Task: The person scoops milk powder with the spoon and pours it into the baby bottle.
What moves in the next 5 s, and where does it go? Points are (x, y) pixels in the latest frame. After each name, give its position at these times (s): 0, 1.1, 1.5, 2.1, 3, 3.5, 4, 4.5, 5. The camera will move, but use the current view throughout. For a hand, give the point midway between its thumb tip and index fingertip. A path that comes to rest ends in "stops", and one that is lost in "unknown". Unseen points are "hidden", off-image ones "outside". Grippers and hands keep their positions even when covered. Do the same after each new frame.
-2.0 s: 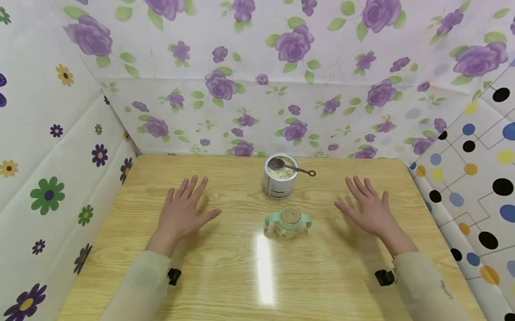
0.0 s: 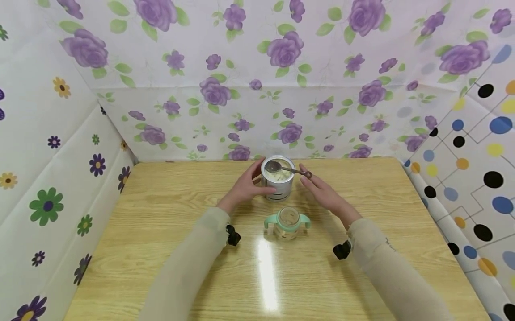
metal spoon with ring-ended handle: (288, 169) (284, 158) (281, 157) (287, 157) (290, 171) (290, 171) (293, 165) stops
right hand: (297, 170) (286, 150) (279, 149) (286, 149) (289, 168) (291, 165) (298, 159) stops

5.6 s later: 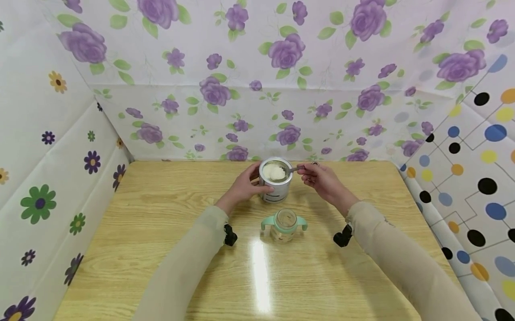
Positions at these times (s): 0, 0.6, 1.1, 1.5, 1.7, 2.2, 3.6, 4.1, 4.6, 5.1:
metal spoon with ring-ended handle: (293, 169) (294, 165) (293, 168) (292, 169) (293, 168) (296, 168) (307, 190) (307, 204) (305, 206) (299, 211)
left hand: (267, 174) (267, 174) (267, 174) (267, 174) (267, 174) (265, 173) (274, 216) (285, 221) stops
right hand: (298, 164) (300, 164) (299, 165) (299, 165) (299, 165) (302, 164) (315, 185) (313, 198) (307, 200) (300, 207)

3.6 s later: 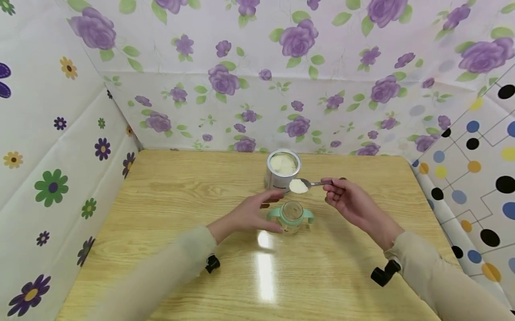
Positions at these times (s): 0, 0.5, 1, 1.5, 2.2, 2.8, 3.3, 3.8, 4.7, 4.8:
metal spoon with ring-ended handle: (315, 184) (314, 198) (312, 200) (307, 205) (307, 208) (308, 209) (308, 208) (312, 202) (312, 157) (309, 156)
left hand: (281, 209) (292, 214) (292, 214) (292, 213) (292, 213) (291, 213) (292, 212) (292, 213) (270, 170) (269, 166)
right hand: (323, 179) (321, 192) (315, 194) (307, 201) (307, 204) (308, 207) (308, 205) (313, 194) (316, 153) (312, 152)

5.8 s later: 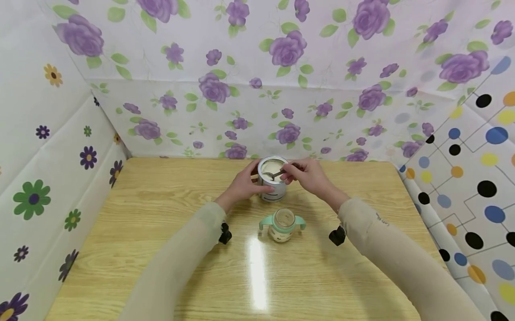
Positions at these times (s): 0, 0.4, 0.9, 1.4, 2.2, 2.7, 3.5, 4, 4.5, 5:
metal spoon with ring-ended handle: (282, 172) (286, 172) (293, 172) (295, 171) (294, 170) (293, 171) (297, 167) (305, 177) (310, 197) (307, 208)
left hand: (268, 173) (268, 174) (269, 174) (269, 173) (269, 174) (269, 173) (264, 173) (261, 190) (278, 212) (282, 220)
right hand: (279, 169) (288, 166) (297, 168) (302, 168) (300, 168) (299, 168) (305, 164) (314, 173) (319, 191) (313, 202)

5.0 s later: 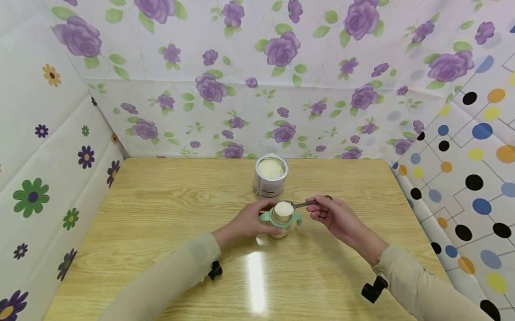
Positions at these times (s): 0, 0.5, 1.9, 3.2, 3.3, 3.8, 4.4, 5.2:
metal spoon with ring-ended handle: (303, 204) (299, 207) (295, 212) (293, 164) (292, 163) (287, 164) (277, 161) (284, 171)
left hand: (279, 216) (279, 217) (279, 216) (273, 209) (268, 201) (254, 172) (265, 172) (264, 172)
right hand: (308, 198) (302, 200) (292, 210) (296, 159) (292, 158) (283, 160) (273, 159) (284, 166)

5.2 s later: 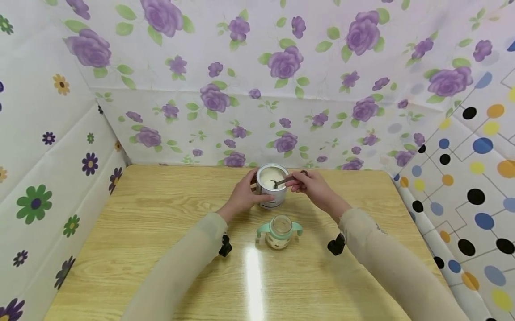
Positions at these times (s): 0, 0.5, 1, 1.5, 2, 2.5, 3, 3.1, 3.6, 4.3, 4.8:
metal spoon with ring-ended handle: (286, 180) (290, 180) (291, 179) (290, 180) (289, 180) (289, 178) (292, 176) (291, 176) (295, 174) (306, 197) (304, 213)
left hand: (266, 181) (266, 181) (266, 181) (266, 181) (266, 181) (262, 183) (252, 190) (255, 197) (275, 224) (281, 225) (280, 225)
right hand: (286, 175) (295, 175) (295, 174) (294, 175) (294, 175) (294, 174) (297, 173) (297, 172) (301, 171) (313, 191) (308, 207)

